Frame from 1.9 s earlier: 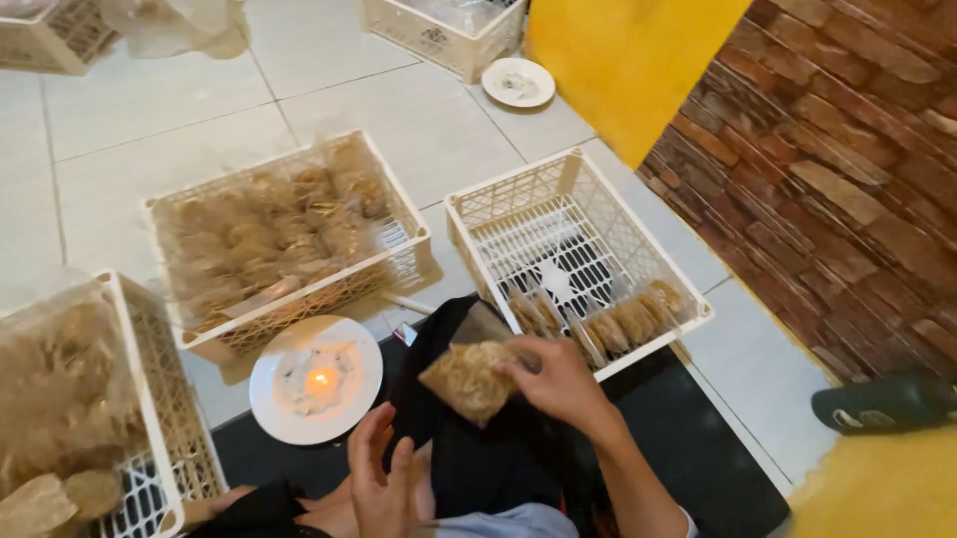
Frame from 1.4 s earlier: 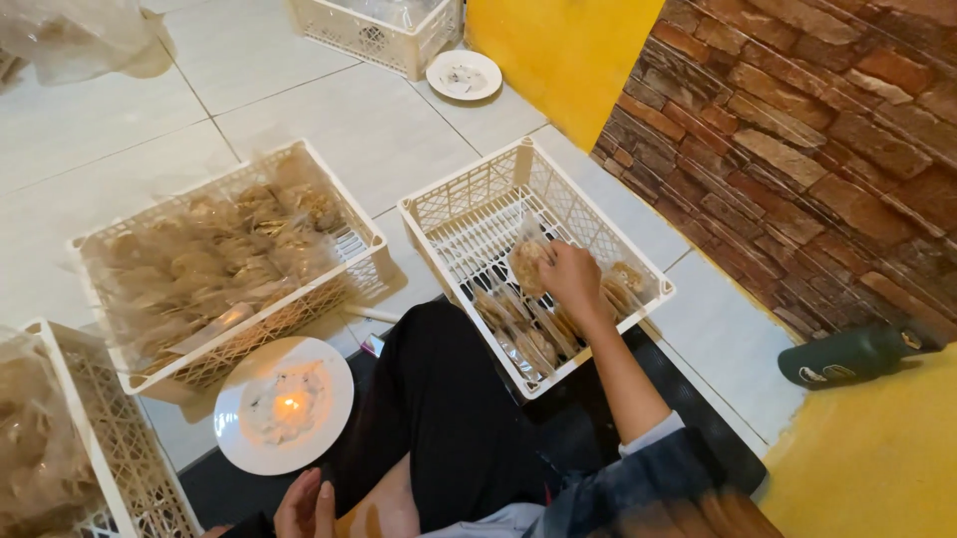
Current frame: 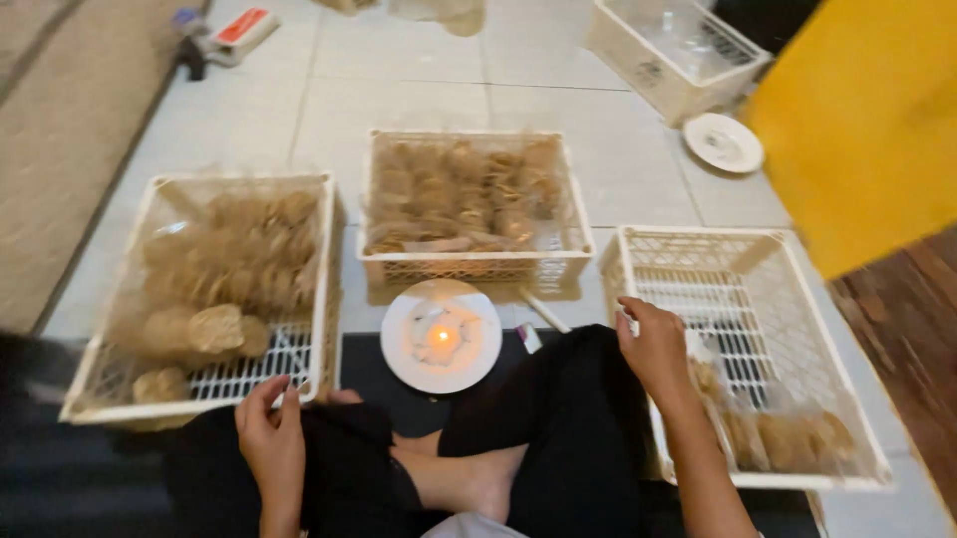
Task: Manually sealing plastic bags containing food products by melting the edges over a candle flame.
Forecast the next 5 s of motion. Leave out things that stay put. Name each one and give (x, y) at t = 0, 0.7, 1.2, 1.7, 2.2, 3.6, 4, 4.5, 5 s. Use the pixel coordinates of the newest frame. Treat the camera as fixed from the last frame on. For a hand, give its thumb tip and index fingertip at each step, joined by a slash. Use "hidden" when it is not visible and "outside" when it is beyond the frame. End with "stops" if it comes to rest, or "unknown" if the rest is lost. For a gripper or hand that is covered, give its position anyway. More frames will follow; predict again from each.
clear plastic bag of round crackers: (194, 329) (194, 329) (160, 353) (107, 363) (395, 368) (428, 376) (432, 367) (429, 363) (428, 358)
left hand: (288, 392)/(283, 379) (234, 337)/(209, 340) (214, 346)/(218, 355) (200, 344)/(221, 350) (393, 339)/(400, 344) (426, 364)/(435, 355) (430, 362)/(434, 353) (417, 365)/(405, 356) (426, 369)/(424, 351)
right hand: (621, 317)/(619, 301) (524, 345)/(514, 334) (503, 350)/(490, 344) (497, 349)/(484, 344) (470, 370)/(462, 338) (477, 353)/(473, 353) (481, 349)/(484, 316) (478, 353)/(471, 343) (471, 358)/(468, 341)

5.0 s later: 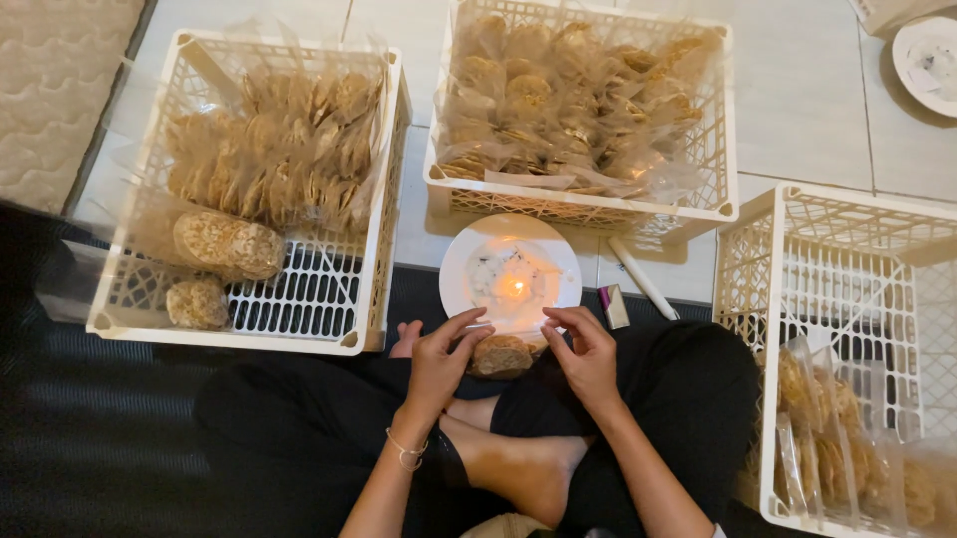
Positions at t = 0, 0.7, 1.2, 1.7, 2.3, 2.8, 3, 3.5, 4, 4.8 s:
left hand: (487, 331)/(488, 309) (485, 334)/(487, 319) (512, 327)/(511, 328) (511, 323)/(503, 332) (513, 325)/(501, 335) (509, 328)/(503, 331) (510, 327)/(504, 333) (504, 318)/(506, 328) (503, 311)/(502, 323) (507, 315)/(502, 320)
right hand: (542, 326)/(544, 307) (541, 330)/(542, 327) (537, 327)/(537, 318) (541, 324)/(539, 311) (537, 325)/(534, 319) (537, 324)/(534, 316) (537, 323)/(534, 315) (567, 291)/(551, 287) (525, 313)/(522, 301) (529, 312)/(527, 312)

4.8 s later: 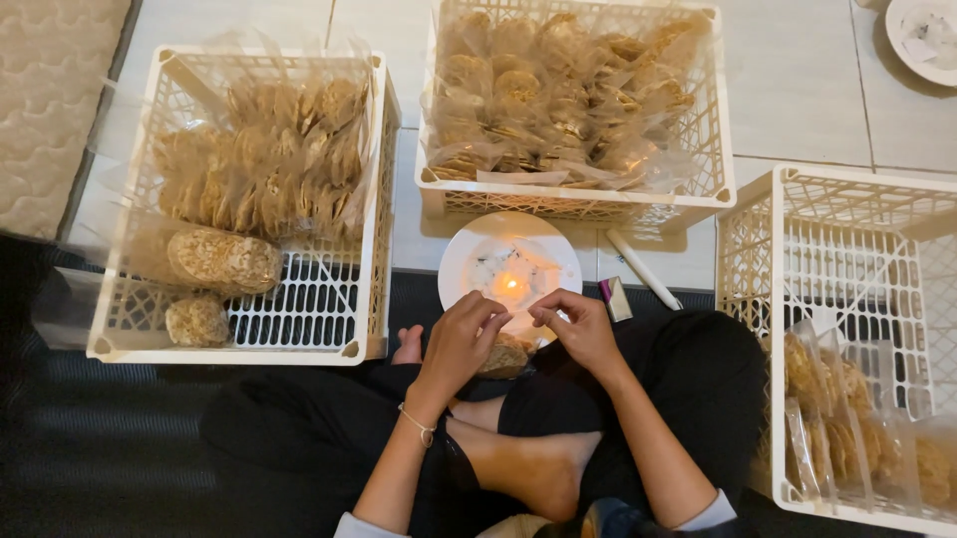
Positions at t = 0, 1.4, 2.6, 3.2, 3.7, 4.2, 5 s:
left hand: (510, 316)/(505, 321) (513, 316)/(506, 321) (513, 310)/(514, 321) (513, 310)/(511, 321) (503, 312)/(501, 322) (496, 311)/(495, 321) (489, 309)/(491, 318)

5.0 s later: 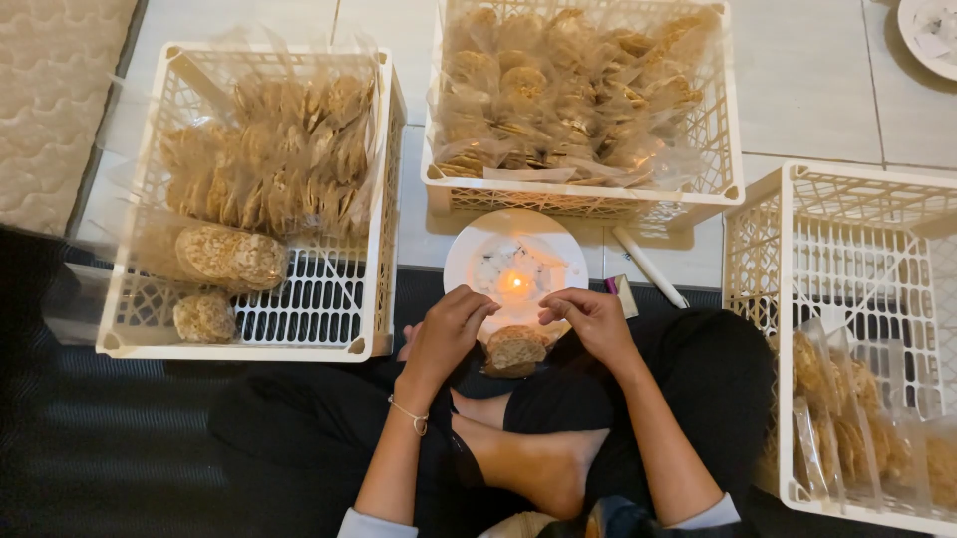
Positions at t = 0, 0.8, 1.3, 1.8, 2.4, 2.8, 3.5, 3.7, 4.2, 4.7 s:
left hand: (494, 306)/(496, 315) (488, 306)/(484, 321) (473, 292)/(472, 300) (518, 312)/(510, 320) (514, 312)/(509, 328) (513, 316)/(511, 326) (503, 320)/(503, 335) (504, 321)/(499, 339) (518, 327)/(518, 328) (516, 324)/(517, 325)
right hand: (548, 300)/(538, 302) (551, 303)/(541, 304) (541, 303)/(530, 306) (532, 312)/(523, 315) (540, 311)/(531, 300) (539, 310)/(531, 299) (522, 326)/(515, 320) (519, 328)/(515, 329) (530, 321)/(524, 320) (533, 319)/(528, 299)

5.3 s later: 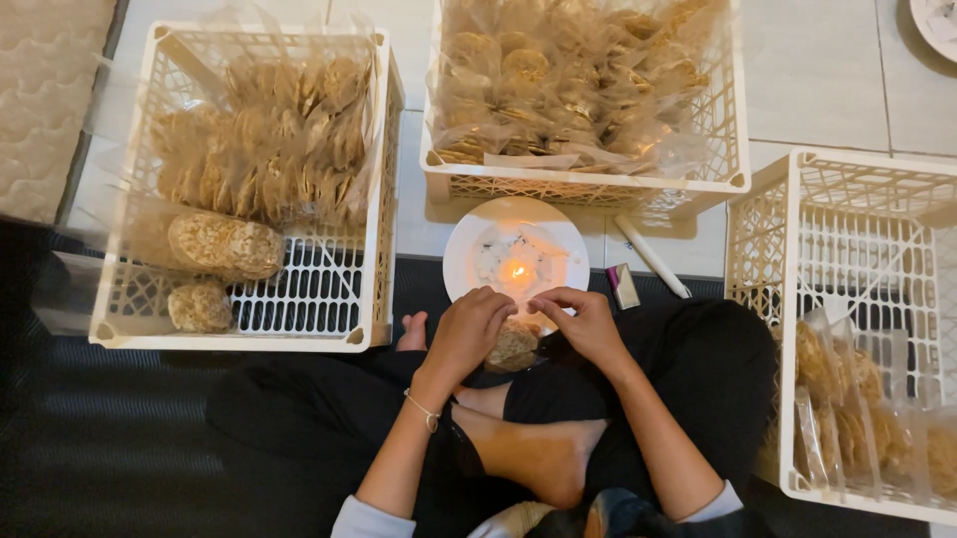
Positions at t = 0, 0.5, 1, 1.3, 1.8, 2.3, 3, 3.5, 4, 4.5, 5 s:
left hand: (512, 309)/(514, 312) (510, 303)/(512, 310) (504, 303)/(510, 309) (510, 303)/(516, 309) (507, 305)/(511, 311) (498, 300)/(500, 305) (498, 304)/(499, 305) (492, 302)/(493, 302) (491, 303)/(490, 304) (488, 310)/(482, 295) (509, 319)/(501, 326)
right hand: (533, 302)/(527, 298) (532, 298)/(527, 301) (552, 277)/(536, 279) (520, 301)/(515, 292) (528, 296)/(518, 298) (534, 292)/(523, 294) (540, 290)/(529, 294) (547, 289)/(537, 293) (547, 291)/(537, 297) (532, 303)/(519, 309) (525, 313)/(514, 317)

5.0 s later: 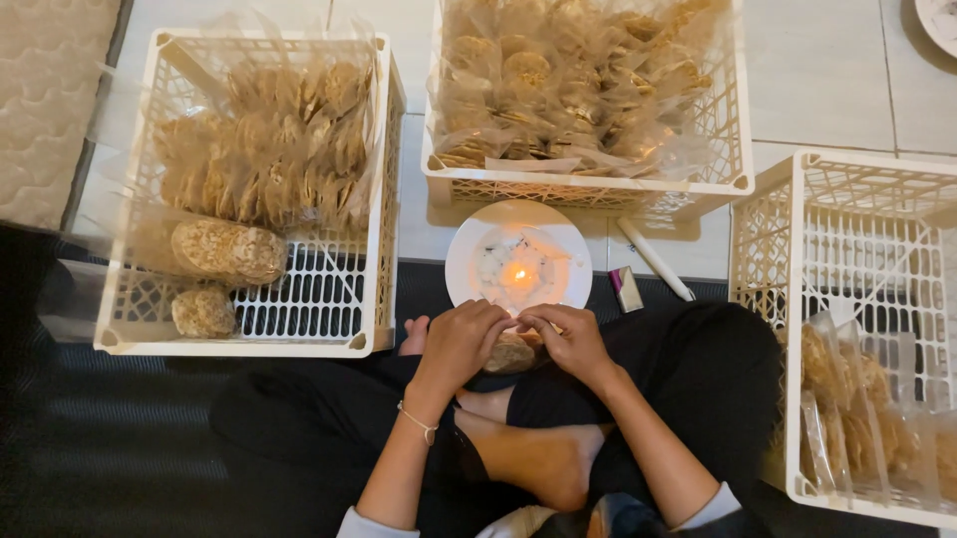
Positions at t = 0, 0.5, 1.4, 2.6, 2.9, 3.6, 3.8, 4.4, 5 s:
clear plastic bag of round crackers: (510, 350) (520, 341) (524, 336) (520, 331) (518, 329) (499, 334) (500, 333) (499, 333) (495, 350)
left hand: (510, 323)/(503, 330) (500, 315)/(495, 321) (507, 314)/(500, 307) (481, 300)/(482, 305) (482, 296)/(480, 301) (466, 292)/(467, 297) (465, 291)/(466, 295) (458, 295)/(463, 292) (444, 292)/(451, 299)
right hand: (527, 316)/(516, 321) (548, 303)/(539, 311) (553, 294)/(544, 300) (555, 287)/(547, 287) (553, 285)/(550, 289) (539, 293)/(534, 299) (538, 291)/(533, 297) (539, 289)/(533, 293) (530, 286)/(523, 295)

